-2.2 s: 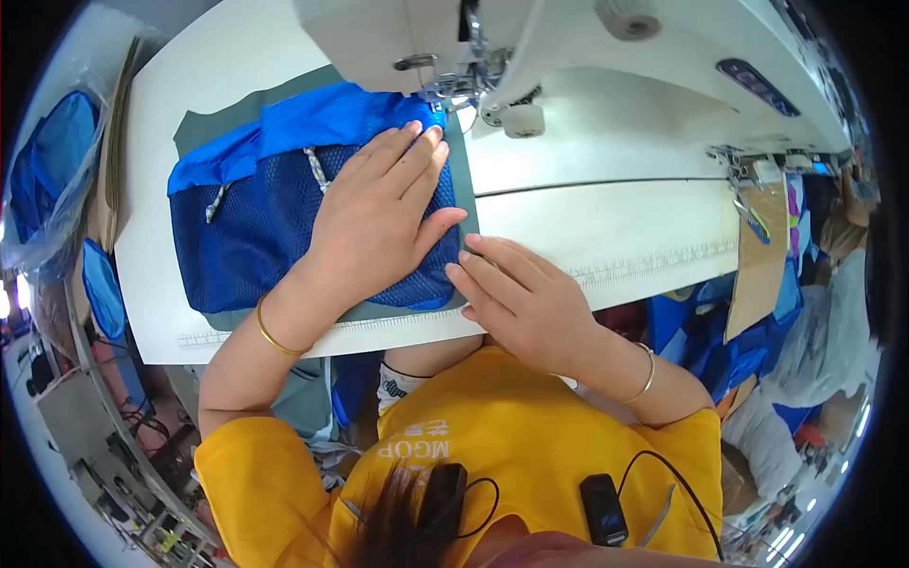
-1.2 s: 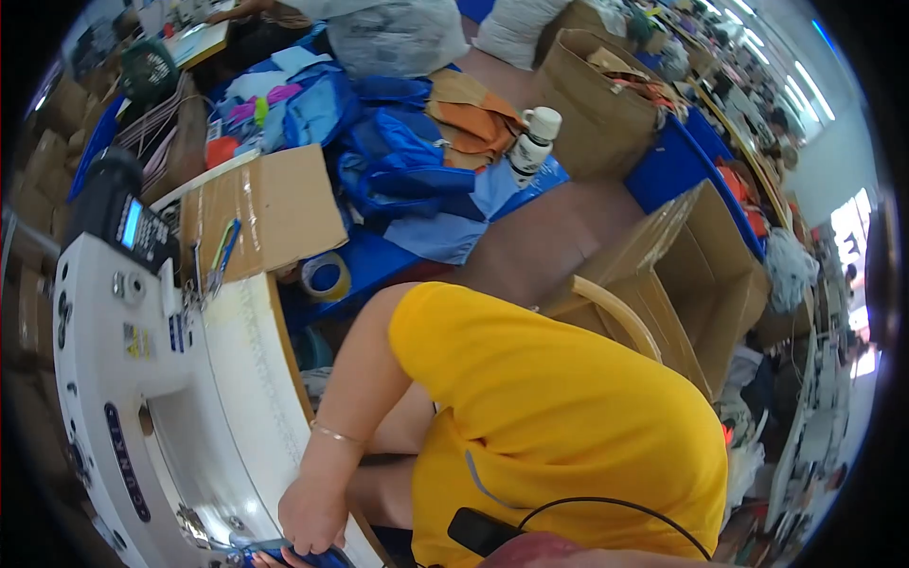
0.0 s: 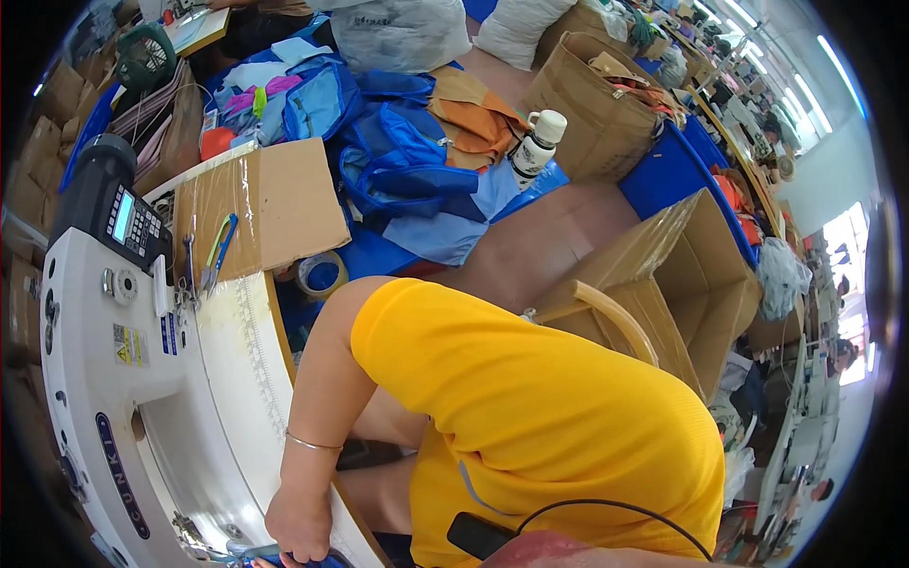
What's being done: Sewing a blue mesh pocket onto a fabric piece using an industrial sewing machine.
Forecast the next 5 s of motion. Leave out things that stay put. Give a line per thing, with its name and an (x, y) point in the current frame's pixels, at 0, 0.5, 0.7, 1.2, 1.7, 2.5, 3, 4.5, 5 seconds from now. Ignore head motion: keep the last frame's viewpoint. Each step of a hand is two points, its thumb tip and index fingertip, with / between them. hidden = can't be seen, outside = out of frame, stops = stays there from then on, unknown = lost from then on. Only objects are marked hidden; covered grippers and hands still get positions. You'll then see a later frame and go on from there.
blue mesh pocket with grey fabric backing: (284, 559) (288, 560) (287, 560) (265, 554) outside outside outside outside outside
left hand: (283, 552)/(266, 563) (285, 553)/(263, 563) (284, 552)/(261, 562) outside (283, 552)/(261, 563) (294, 539)/(262, 554) (294, 533)/(260, 551) (288, 539)/(260, 552) (322, 560)/outside
right hand: (317, 546)/(313, 542) (320, 546)/(317, 543) (318, 546)/(317, 541) (317, 550)/(316, 545) (315, 547)/(315, 543) (335, 524)/(324, 538) (330, 521)/(317, 530) (319, 522)/(308, 534) (362, 540)/(350, 555)

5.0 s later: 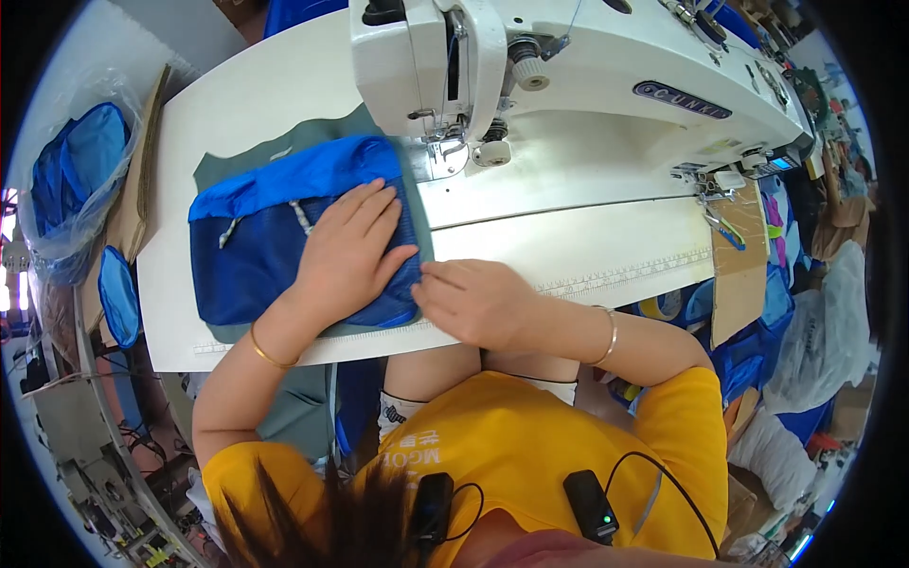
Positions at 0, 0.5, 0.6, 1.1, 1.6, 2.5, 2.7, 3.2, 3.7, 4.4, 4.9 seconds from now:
blue mesh pocket with grey fabric backing: (295, 236) (276, 221) stops
blue and green thread snips: (724, 230) (724, 230) (724, 230) (724, 230) (724, 230) (724, 230) (724, 230) (726, 232) (514, 244) (626, 186) (624, 187)
short length of blue thread: hidden hidden hidden (459, 168) (492, 250) (544, 311) (556, 293) (530, 263) (477, 246) (502, 253) (502, 253)
left hand: (406, 250)/(396, 204) (423, 159)/(421, 136) (429, 148)/(428, 131) (448, 168)/(450, 171) (476, 248)/(500, 232) (497, 293)/(516, 288) (488, 288)/(507, 283) (466, 266)/(472, 260) (441, 253)/(448, 248) (415, 149)/(414, 144) (401, 146)/(403, 143)
right hand: (443, 315)/(422, 295) (446, 282)/(428, 265) (454, 289)/(438, 272) (483, 173)/(469, 163) (505, 266)/(495, 262) (595, 347)/(590, 345) (609, 300)/(604, 296) (727, 233)/(722, 230) (506, 258)/(529, 246) (625, 189)/(634, 168) (625, 194)/(638, 175)

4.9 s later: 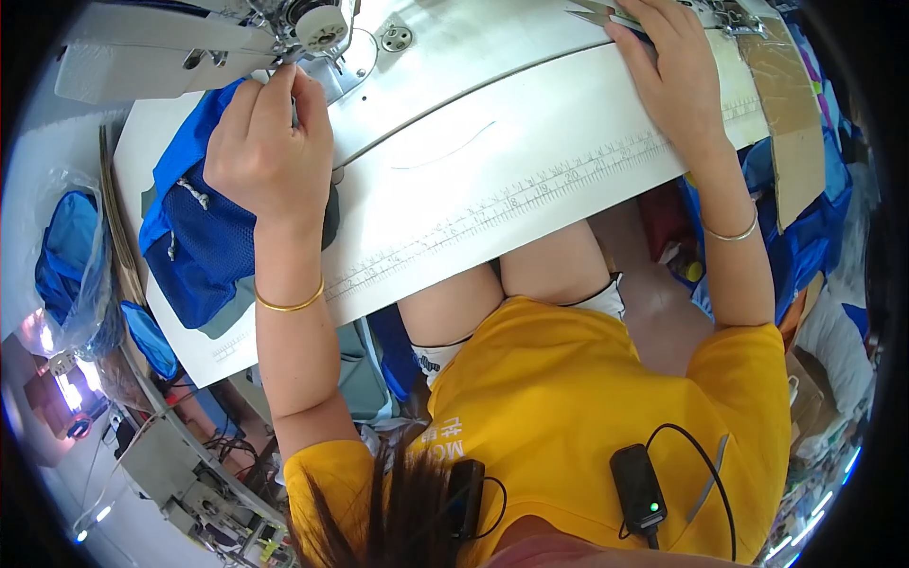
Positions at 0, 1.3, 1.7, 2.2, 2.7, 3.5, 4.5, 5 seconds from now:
blue and green thread snips: (614, 18) (647, 32) stops
left hand: (293, 77)/(290, 73) (293, 67)/(288, 67) (290, 65)/(286, 68) (312, 56)/(304, 61) (314, 56)/(302, 60) (360, 156)/(398, 122) (336, 62)/(333, 63) (343, 63)/(344, 65)
right hand: (623, 32)/(631, 5) (433, 64)/(435, 37) (434, 59)/(437, 34) (330, 62)/(337, 61) (315, 49)/(321, 59) (392, 156)/(399, 147) (358, 46)/(386, 39) (382, 50)/(381, 43)

